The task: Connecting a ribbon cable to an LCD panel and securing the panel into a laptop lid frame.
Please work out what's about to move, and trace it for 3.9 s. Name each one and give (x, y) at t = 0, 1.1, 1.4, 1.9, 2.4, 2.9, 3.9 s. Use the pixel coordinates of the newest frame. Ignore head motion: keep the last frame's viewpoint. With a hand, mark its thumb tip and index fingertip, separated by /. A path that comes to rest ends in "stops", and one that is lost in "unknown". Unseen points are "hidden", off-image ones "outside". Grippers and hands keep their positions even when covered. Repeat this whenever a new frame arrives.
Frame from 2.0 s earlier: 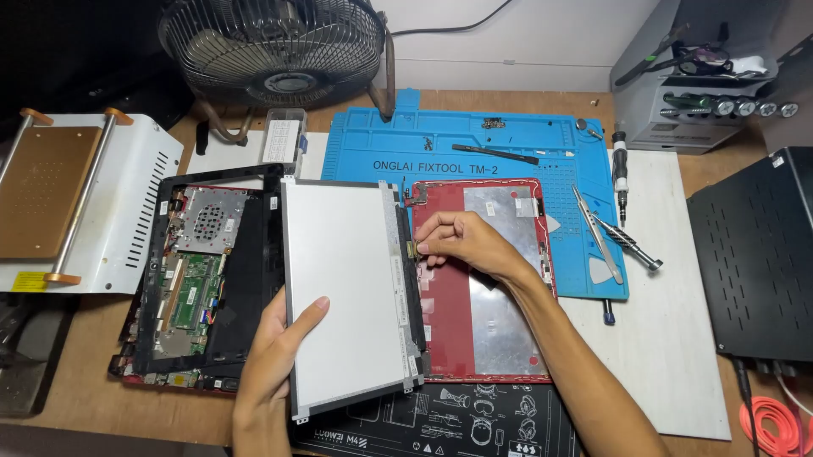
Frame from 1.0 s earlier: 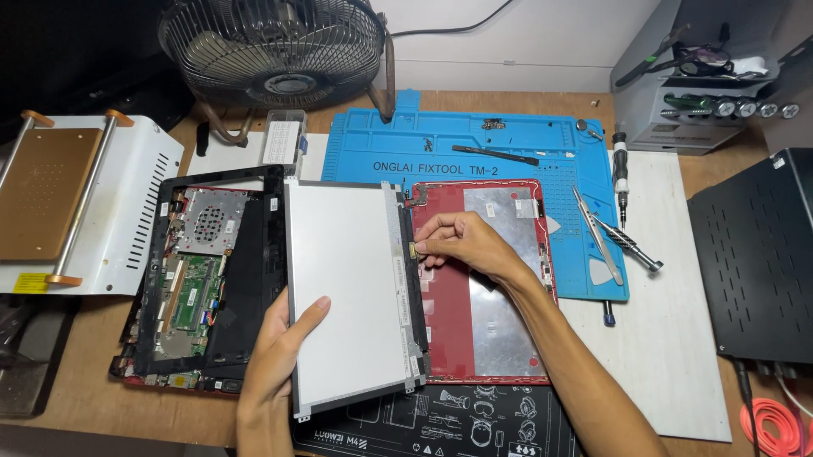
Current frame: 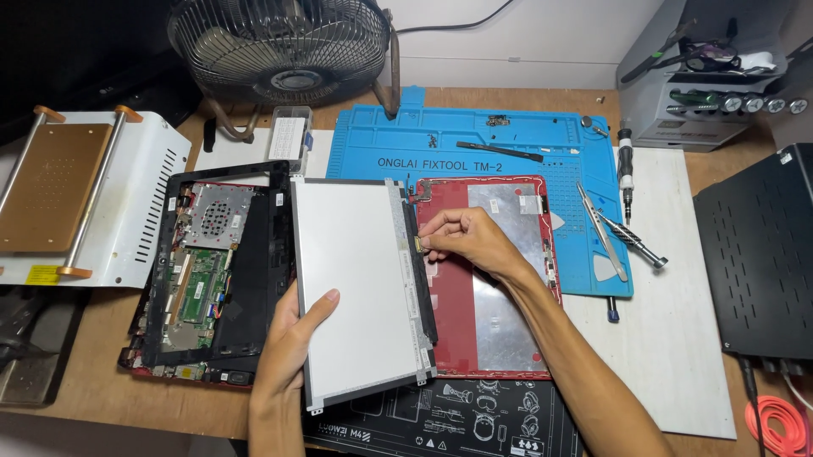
laptop LCD panel: (362, 291) (362, 291) (362, 290) (364, 292) (368, 289) (366, 280) (492, 271)
left hand: (336, 291)/(339, 265) (338, 293)/(340, 264) (339, 292)/(341, 265) (339, 296)/(343, 270) (346, 290)/(347, 259) (342, 284)/(359, 260) (564, 297)/(509, 259)
right hand: (422, 241)/(419, 239) (424, 241)/(420, 238) (421, 240)/(420, 238) (421, 243)/(423, 237) (427, 246)/(427, 234) (421, 237)/(424, 226) (542, 188)/(497, 214)

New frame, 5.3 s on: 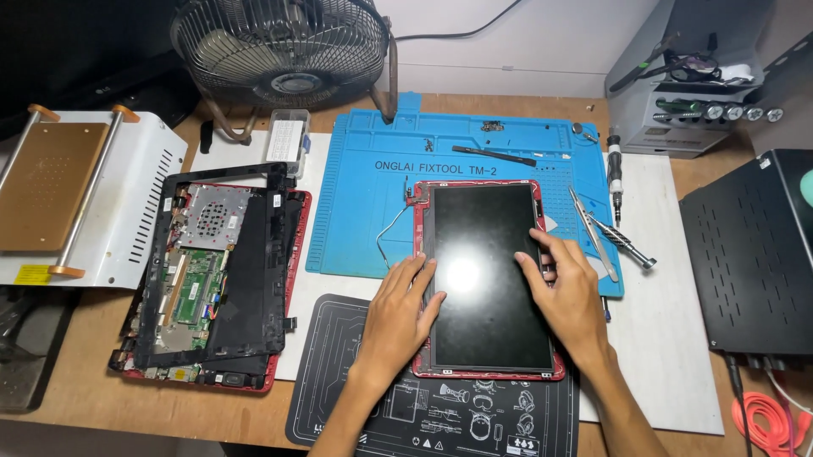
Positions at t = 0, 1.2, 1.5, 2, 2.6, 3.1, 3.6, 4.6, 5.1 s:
laptop LCD panel: (486, 278) (484, 280) (480, 286) (473, 297) (441, 229) (446, 234) stops
red laptop lid frame: (485, 279) (481, 280) (479, 288) (471, 301) (440, 236) stops
black and silver precision screwdriver: (622, 244) (622, 244) (622, 244) (622, 244) (622, 239) (622, 236) (639, 229) (585, 168) (575, 198)
left hand: (445, 295)/(436, 265) (404, 242)/(408, 225) (418, 256)/(409, 241) (413, 274)/(406, 253) (396, 270)/(359, 278) (410, 301)/(391, 289) (426, 303)/(426, 278) (501, 202)/(508, 201) (515, 210)/(517, 195)
right hand: (520, 260)/(533, 234) (499, 264)/(508, 250) (506, 264)/(508, 252) (564, 243)/(552, 243) (610, 237)/(618, 230) (604, 233)/(620, 226) (624, 223)/(640, 213) (574, 169)/(580, 153) (571, 202)/(575, 184)

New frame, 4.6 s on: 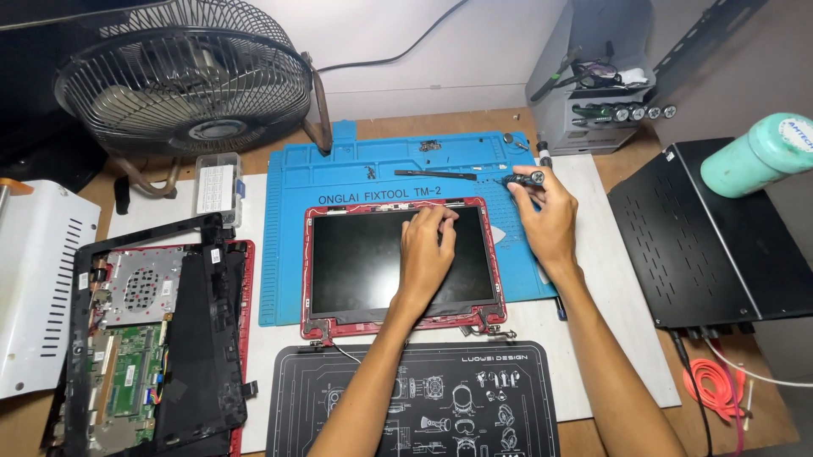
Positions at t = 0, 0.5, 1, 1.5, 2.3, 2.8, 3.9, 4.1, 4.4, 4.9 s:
black and silver precision screwdriver: (522, 182) (518, 211) (518, 214) (517, 218) (503, 191) stops
left hand: (450, 223)/(457, 221) (465, 230)/(464, 215) (470, 230)/(470, 227) (474, 231)/(474, 229) (475, 245)/(475, 227) stops
right hand: (512, 184)/(515, 168) (515, 216)/(515, 198) (514, 220)/(515, 202) (511, 223)/(519, 205) (502, 200)/(516, 174) (495, 200)/(517, 176) (499, 199)/(517, 173) (498, 198)/(516, 173) (497, 199)/(514, 172) (494, 200)/(518, 181)

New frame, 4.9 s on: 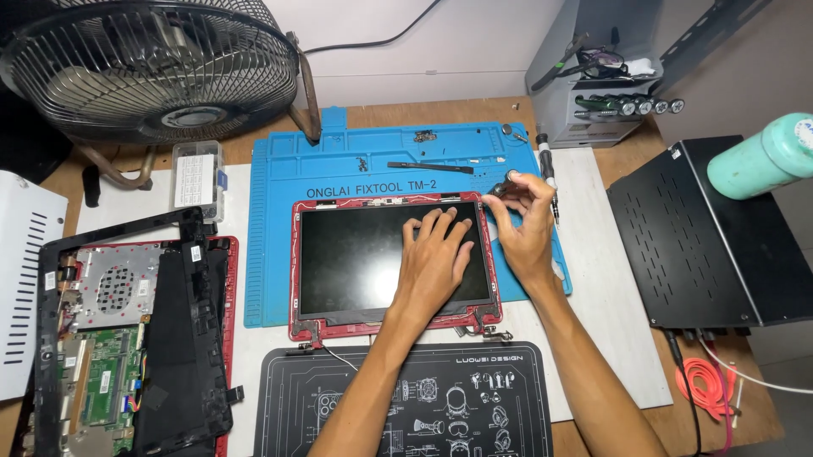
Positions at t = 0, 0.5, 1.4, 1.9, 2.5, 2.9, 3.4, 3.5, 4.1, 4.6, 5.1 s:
black and silver precision screwdriver: (500, 188) (499, 187) (499, 185) (501, 182) (500, 182) (501, 182) (505, 184) (519, 182) (513, 185) (501, 199) (498, 201)
right hand: (491, 197)/(518, 177) (492, 198)/(516, 177) (499, 193)/(520, 171) (498, 194)/(517, 168) (494, 194)/(514, 169) (498, 193)/(520, 170) (494, 193)/(522, 166) (508, 189)/(520, 173) (506, 189)/(510, 175) (502, 200)/(500, 186) (499, 202)/(498, 186)

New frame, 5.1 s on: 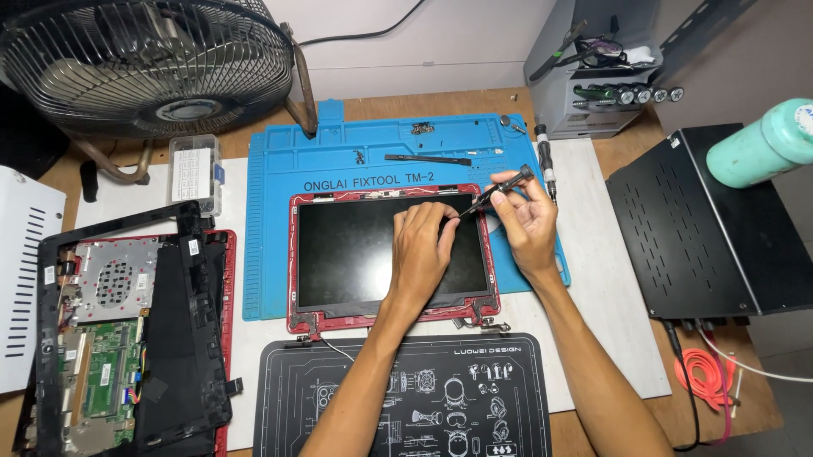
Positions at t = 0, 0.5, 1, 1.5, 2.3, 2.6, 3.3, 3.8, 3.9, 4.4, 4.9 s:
black and silver precision screwdriver: (495, 192) (495, 193) (495, 192) (489, 191) (373, 251) (279, 287) stops
left hand: (457, 223)/(456, 220) (462, 225)/(453, 226) (463, 224)/(453, 227) (471, 227)/(453, 216) (279, 199)/(294, 196) (275, 200)/(294, 200) (261, 199)/(287, 199) stops
right hand: (496, 193)/(495, 177) (491, 196)/(489, 179) (491, 195)/(488, 178) (488, 195)/(489, 173) (369, 269)/(379, 217) (289, 297)/(282, 269) (287, 300)/(278, 282) (288, 302)/(279, 284) (290, 300)/(287, 281) (286, 299)/(282, 278) (285, 299)/(281, 274)

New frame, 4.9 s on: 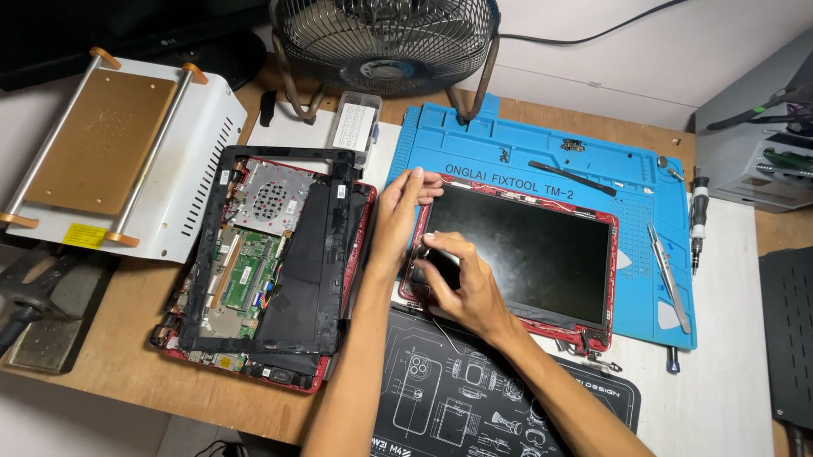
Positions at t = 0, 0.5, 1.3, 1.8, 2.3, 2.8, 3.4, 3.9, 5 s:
black and silver precision screwdriver: (420, 251) (420, 251) (420, 250) (411, 260) (418, 255) (615, 201) (673, 199) (650, 227) (620, 260)
left hand: (419, 169)/(439, 177) (419, 168)/(440, 176) (418, 168)/(438, 176) (419, 168)/(440, 176) (421, 169)/(441, 178) (438, 179)/(448, 182) (452, 190)/(457, 189) (525, 233)/(526, 223) (566, 272)/(568, 268)
right hand: (420, 266)/(430, 243) (419, 265)/(425, 241) (420, 263)/(427, 238) (416, 269)/(420, 254) (419, 269)/(424, 245) (593, 202)/(607, 190) (660, 202)/(673, 189) (644, 234)/(658, 216) (617, 266)/(625, 246)

